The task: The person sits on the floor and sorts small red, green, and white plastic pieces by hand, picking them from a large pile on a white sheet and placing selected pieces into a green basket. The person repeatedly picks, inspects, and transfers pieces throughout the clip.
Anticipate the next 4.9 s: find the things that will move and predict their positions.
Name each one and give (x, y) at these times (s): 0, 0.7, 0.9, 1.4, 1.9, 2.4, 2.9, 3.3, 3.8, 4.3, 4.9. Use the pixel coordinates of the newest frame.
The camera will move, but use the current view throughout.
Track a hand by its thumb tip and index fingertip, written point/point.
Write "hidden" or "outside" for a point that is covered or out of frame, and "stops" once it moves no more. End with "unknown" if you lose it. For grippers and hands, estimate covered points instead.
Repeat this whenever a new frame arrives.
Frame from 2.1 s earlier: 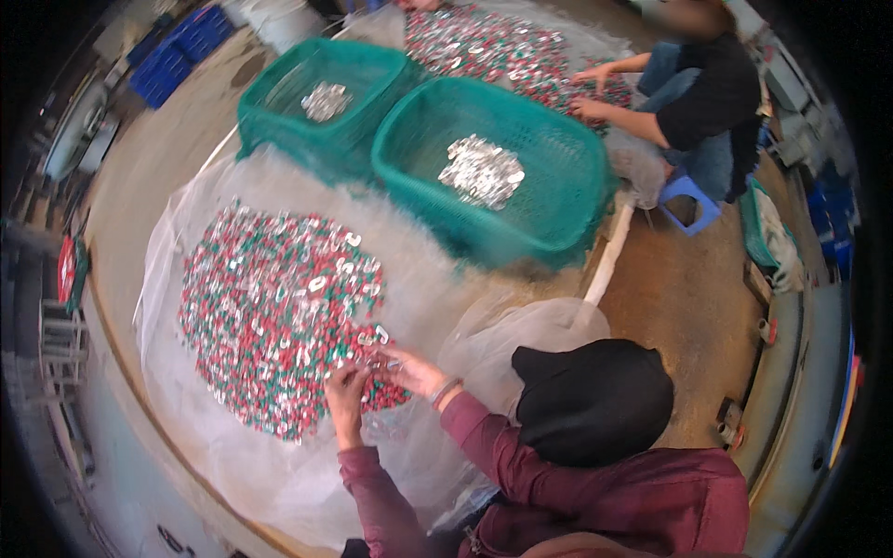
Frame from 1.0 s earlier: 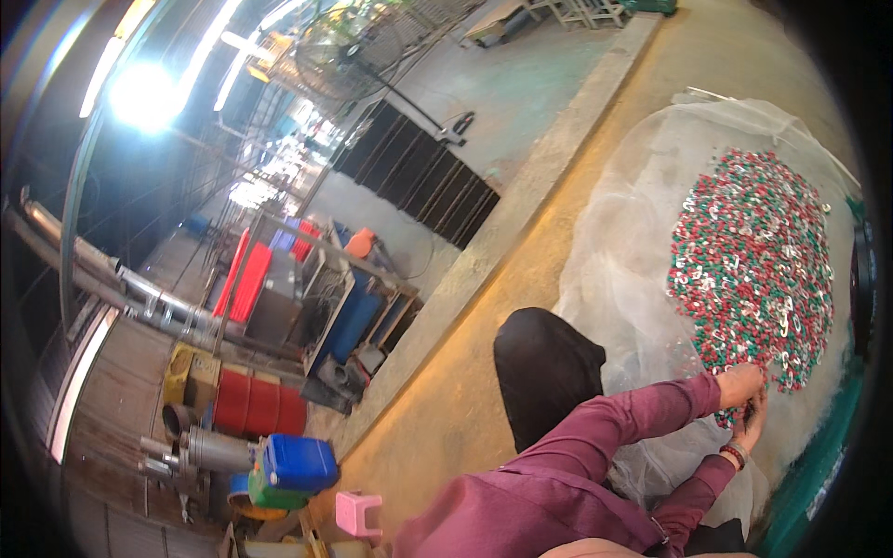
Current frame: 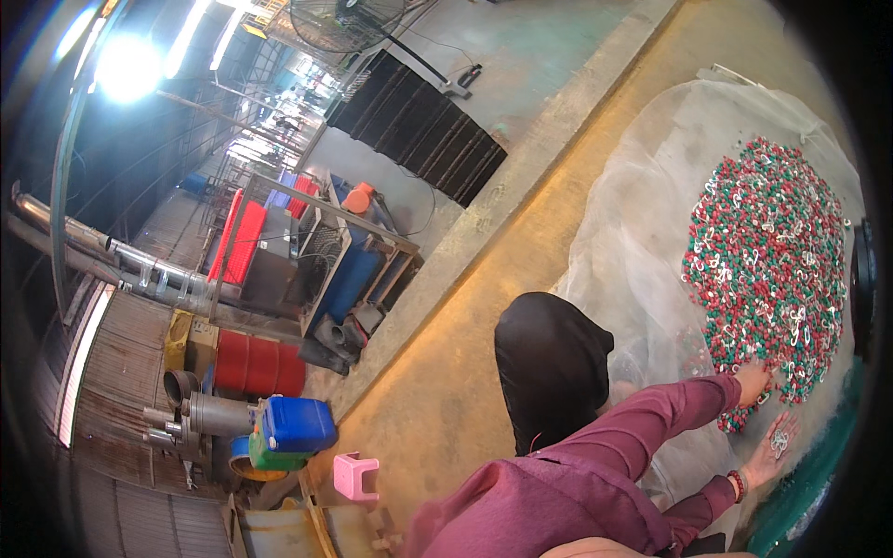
handful of small silvery-white clips: (779, 441) (778, 437) (775, 440) (769, 435) (768, 443) (758, 440) (747, 438) (738, 436) hidden hidden (767, 409)
left hand: (758, 387)/(763, 378) (736, 376)/(747, 359) (725, 384)/(738, 369) (731, 378)/(749, 348) (731, 362)/(736, 354) (740, 357)/(754, 357) (742, 360)/(742, 349) (758, 390)/(764, 379) (756, 380)/(755, 369) (747, 330)/(741, 331) (746, 361)/(743, 353)
right hand: (791, 441)/(801, 415) (787, 438)/(797, 416) (788, 436)/(797, 416) (782, 429)/(790, 411) (780, 444)/(786, 429) (720, 414)/(725, 417) (730, 407)/(721, 416) (759, 432)/(753, 422) (735, 422)/(735, 425) (706, 413)/(708, 417) (775, 414)/(776, 401)

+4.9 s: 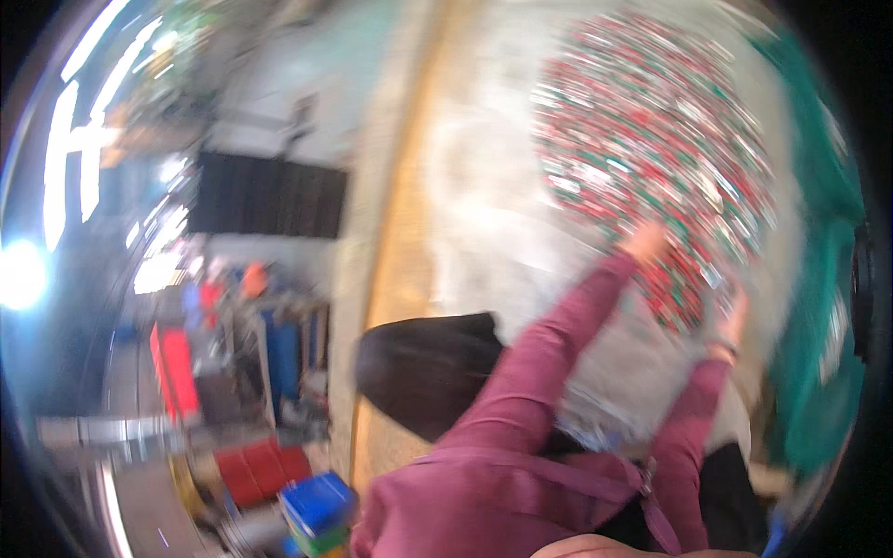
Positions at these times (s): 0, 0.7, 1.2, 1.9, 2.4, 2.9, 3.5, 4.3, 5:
handful of small silvery-white clips: (717, 283) (714, 273) (712, 266) hidden hidden hidden hidden hidden hidden
white mesh sheet: (607, 230) (607, 230) (607, 230) (607, 230) (607, 230) (607, 230) (625, 195) (624, 189) (612, 194)
left hand: (670, 247)/(663, 240) (665, 242)/(665, 240) (700, 247)/(704, 240) (658, 262)/(679, 244) (664, 260)/(676, 244) (611, 152)/(625, 129) (556, 142)/(543, 64) (340, 59)/(341, 53) (300, 112)/(292, 106)
right hand: (729, 284)/(724, 270) (696, 253)/(703, 265) (721, 250)/(715, 247) unknown

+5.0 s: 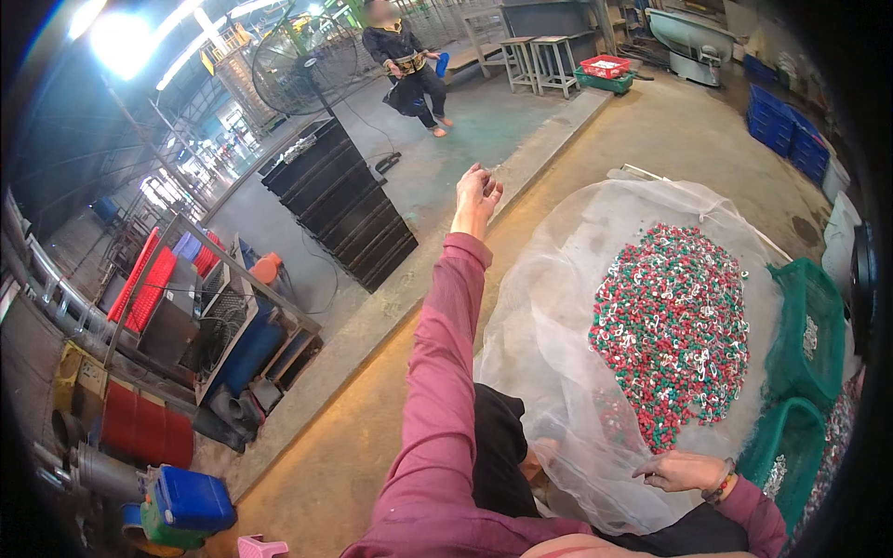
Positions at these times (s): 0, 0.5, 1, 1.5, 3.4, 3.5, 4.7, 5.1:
white mesh sheet: (628, 356) (630, 357) (627, 356) (642, 358) (625, 368) (625, 368) (638, 378) (648, 381)
left hand: (487, 173)/(477, 163) (492, 173)/(483, 162) (491, 177)/(483, 166) (670, 212)/(671, 202) (689, 445)/(687, 436) (688, 444)/(687, 436) (683, 371)/(688, 360) (633, 370)/(636, 365)
right hand: (649, 483)/(637, 475) (657, 489)/(647, 481) (656, 488)/(646, 479) (659, 481)/(647, 474) (659, 506)/(647, 496) (658, 506)/(646, 496) (656, 506)/(645, 501) (663, 533)/(658, 524)

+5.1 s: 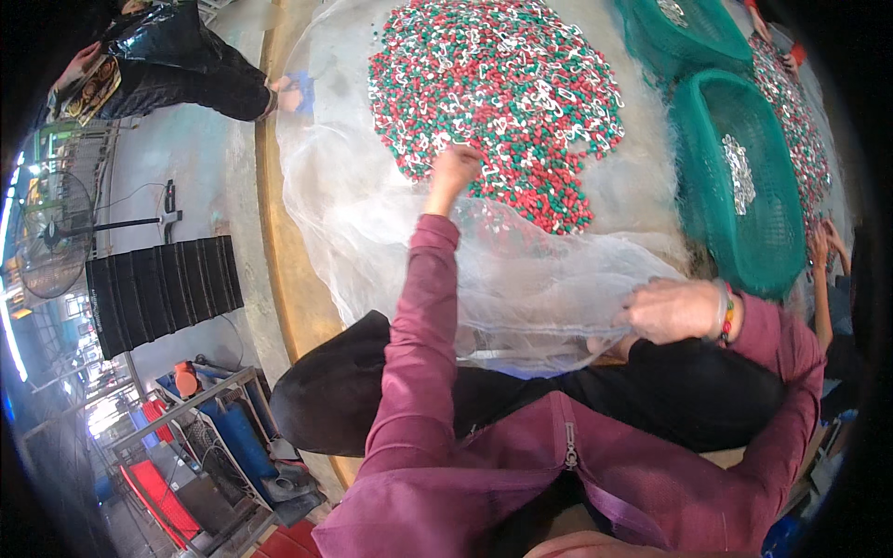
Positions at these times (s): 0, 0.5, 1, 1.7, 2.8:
white mesh sheet: (481, 181) (445, 159) (428, 189) (425, 202) (414, 225)
left hand: (474, 165)/(473, 156) (498, 166)/(493, 166) (482, 158)/(474, 165) (491, 154)/(490, 161) (328, 342)/(321, 344)
right hand: (644, 333)/(630, 324) (651, 317)/(634, 307) (590, 300)/(568, 294) (592, 301)/(569, 291) (544, 206)/(532, 210)

